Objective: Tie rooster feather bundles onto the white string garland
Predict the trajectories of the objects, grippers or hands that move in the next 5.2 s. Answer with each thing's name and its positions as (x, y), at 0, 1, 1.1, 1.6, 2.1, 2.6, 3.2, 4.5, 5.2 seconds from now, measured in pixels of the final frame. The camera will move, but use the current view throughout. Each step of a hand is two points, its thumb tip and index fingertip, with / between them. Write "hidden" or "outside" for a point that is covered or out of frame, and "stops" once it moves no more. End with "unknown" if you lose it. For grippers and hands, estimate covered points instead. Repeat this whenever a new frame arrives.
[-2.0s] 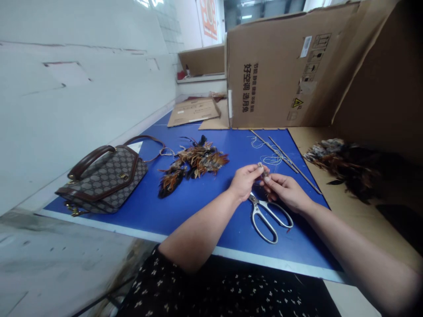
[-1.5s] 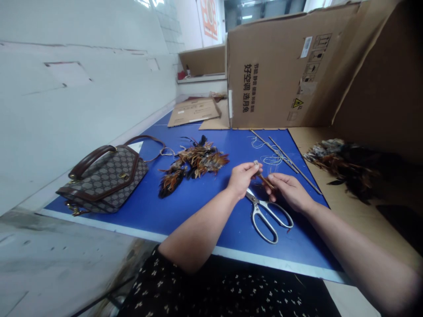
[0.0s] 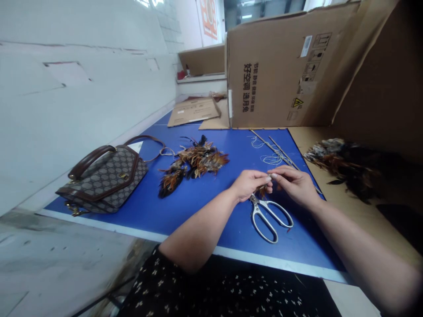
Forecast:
small feather bundle: (266, 186) (267, 180) (269, 180) (248, 161) (246, 163) (248, 165) (264, 175) (266, 181) (267, 184)
left hand: (274, 179)/(271, 182) (268, 169)/(268, 169) (268, 170)/(268, 170) (245, 150)/(247, 153) (244, 151)/(244, 154) (247, 153)/(248, 155) (268, 167)/(268, 172) (271, 173)/(268, 179) (272, 179)/(270, 182)
right hand: (273, 176)/(268, 175) (271, 173)/(267, 167) (271, 173)/(267, 168) (277, 170)/(275, 176) (266, 185)/(263, 184) (266, 184)/(266, 186) (270, 173)/(273, 177) (274, 176)/(267, 167) (286, 166)/(283, 168)

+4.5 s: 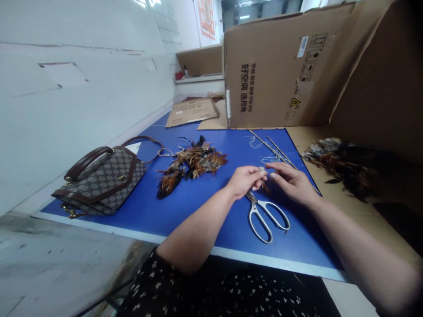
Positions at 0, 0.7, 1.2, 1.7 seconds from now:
right hand: (272, 176)/(265, 167) (284, 166)/(281, 167) (320, 158)/(339, 145) (320, 157)/(335, 147)

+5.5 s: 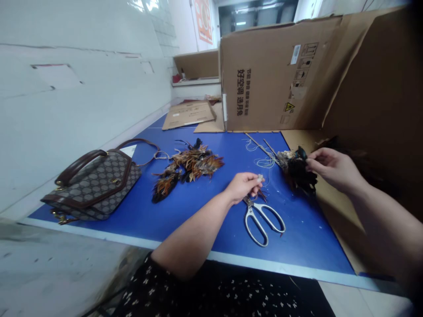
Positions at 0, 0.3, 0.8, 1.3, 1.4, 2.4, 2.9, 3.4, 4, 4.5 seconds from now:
large dark feather bunch: (299, 170) (297, 167) (297, 167) (297, 167) (297, 167) (316, 147) (315, 153) (321, 153) (329, 154) (329, 154)
left hand: (265, 179)/(263, 183) (261, 174)/(261, 177) (265, 177)/(262, 182) (262, 173)/(260, 177) (262, 173)/(259, 177) (257, 169)/(255, 175) (258, 171)/(256, 176) stops
right hand: (305, 161)/(309, 160) (271, 167)/(269, 158) (270, 175)/(266, 174) (264, 184)/(258, 183) (264, 185)/(257, 184) (321, 156)/(320, 156) (316, 157)/(316, 160) unknown

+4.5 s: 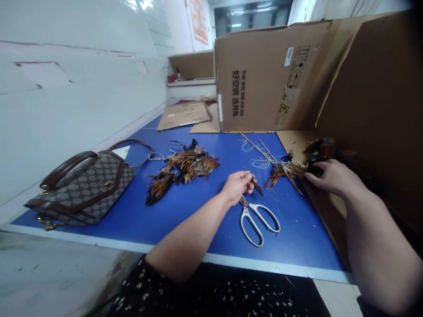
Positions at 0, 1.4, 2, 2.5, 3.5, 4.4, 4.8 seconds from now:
small feather bundle: (254, 184) (259, 185) (257, 186) (257, 192) (256, 184) (251, 178) (251, 177)
strip of brown feathers: (286, 173) (286, 173) (286, 173) (286, 173) (289, 173) (287, 174) (296, 174)
left hand: (255, 174)/(253, 178) (264, 183)/(261, 187) (263, 183)/(261, 189) (265, 191)/(261, 196) (261, 179)/(259, 185) (255, 171)/(254, 176) (252, 169)/(251, 174)
right hand: (305, 173)/(311, 168) (264, 178)/(258, 177) (263, 180)/(261, 181) (263, 185)/(259, 188) (274, 160)/(271, 159) (282, 146)/(282, 147) (265, 178)/(263, 174)

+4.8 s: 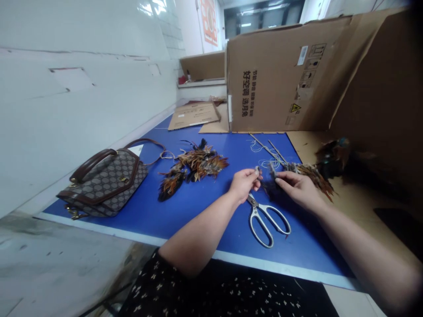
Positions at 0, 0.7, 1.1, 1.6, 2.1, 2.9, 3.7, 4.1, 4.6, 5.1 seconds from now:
small feather bundle: (260, 178) (268, 181) (267, 183) (267, 182) (269, 186) (264, 185) (236, 162) (238, 165) stops
left hand: (262, 170)/(260, 175) (271, 178)/(269, 182) (272, 178)/(268, 183) (271, 175)/(268, 181) (273, 182)/(272, 188) (269, 175)/(268, 179) (236, 153)/(235, 155) (238, 155)/(238, 158) stops
right hand: (275, 180)/(273, 175) (268, 183)/(274, 194) (267, 185)/(269, 195) (267, 187)/(267, 195) (275, 181)/(272, 178) (280, 180)/(273, 170) (269, 196)/(266, 198) (285, 177)/(283, 176) (267, 182)/(269, 187) (264, 134)/(269, 140)

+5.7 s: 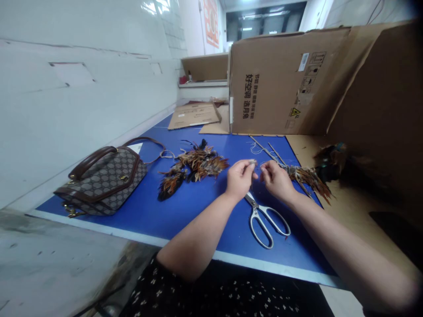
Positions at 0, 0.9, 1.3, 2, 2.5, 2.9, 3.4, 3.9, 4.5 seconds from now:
small feather bundle: (252, 169) (246, 167) (262, 181) (260, 191) (257, 189) stops
left hand: (256, 164)/(256, 165) (251, 163)/(250, 166) (268, 176)/(264, 183) (273, 183)/(268, 188) (269, 176)/(264, 183) (267, 175)/(264, 183) (269, 177)/(266, 180) stops
right hand: (262, 170)/(262, 171) (275, 178)/(273, 179) (270, 181)/(269, 180) (271, 180)/(267, 182) (270, 180)/(262, 169) (269, 180)/(264, 168) (269, 179)/(264, 169) stops

